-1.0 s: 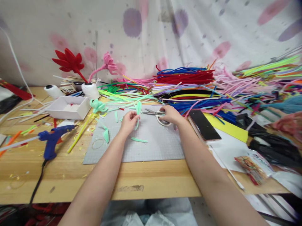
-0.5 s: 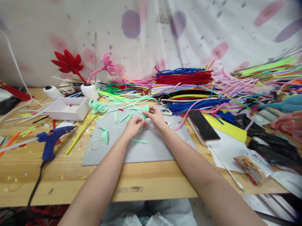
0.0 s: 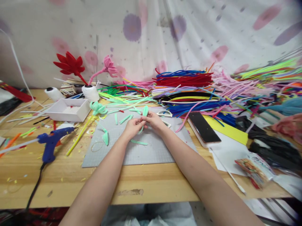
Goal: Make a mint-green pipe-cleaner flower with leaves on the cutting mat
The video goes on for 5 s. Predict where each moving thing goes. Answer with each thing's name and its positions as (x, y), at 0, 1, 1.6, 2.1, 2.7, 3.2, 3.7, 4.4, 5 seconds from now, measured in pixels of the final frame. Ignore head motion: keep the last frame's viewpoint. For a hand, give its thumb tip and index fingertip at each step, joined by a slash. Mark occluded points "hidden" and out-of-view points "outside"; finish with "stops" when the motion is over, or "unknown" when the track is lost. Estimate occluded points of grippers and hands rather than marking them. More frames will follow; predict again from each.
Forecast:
mint-green pipe-cleaner leaf with stem: (145, 114) (141, 122) (137, 119) (136, 118) (138, 120) (135, 120) (137, 118) (139, 117) (140, 114)
left hand: (145, 121)/(145, 124) (141, 117)/(139, 119) (134, 113)/(132, 117) unknown
right hand: (141, 117)/(142, 115) (139, 118)/(141, 124) (138, 121)/(139, 121) (137, 122)/(138, 123) (136, 122)/(139, 123) (134, 124)/(137, 126) (136, 122)/(138, 125) (140, 119)/(141, 122) (139, 117)/(141, 119)

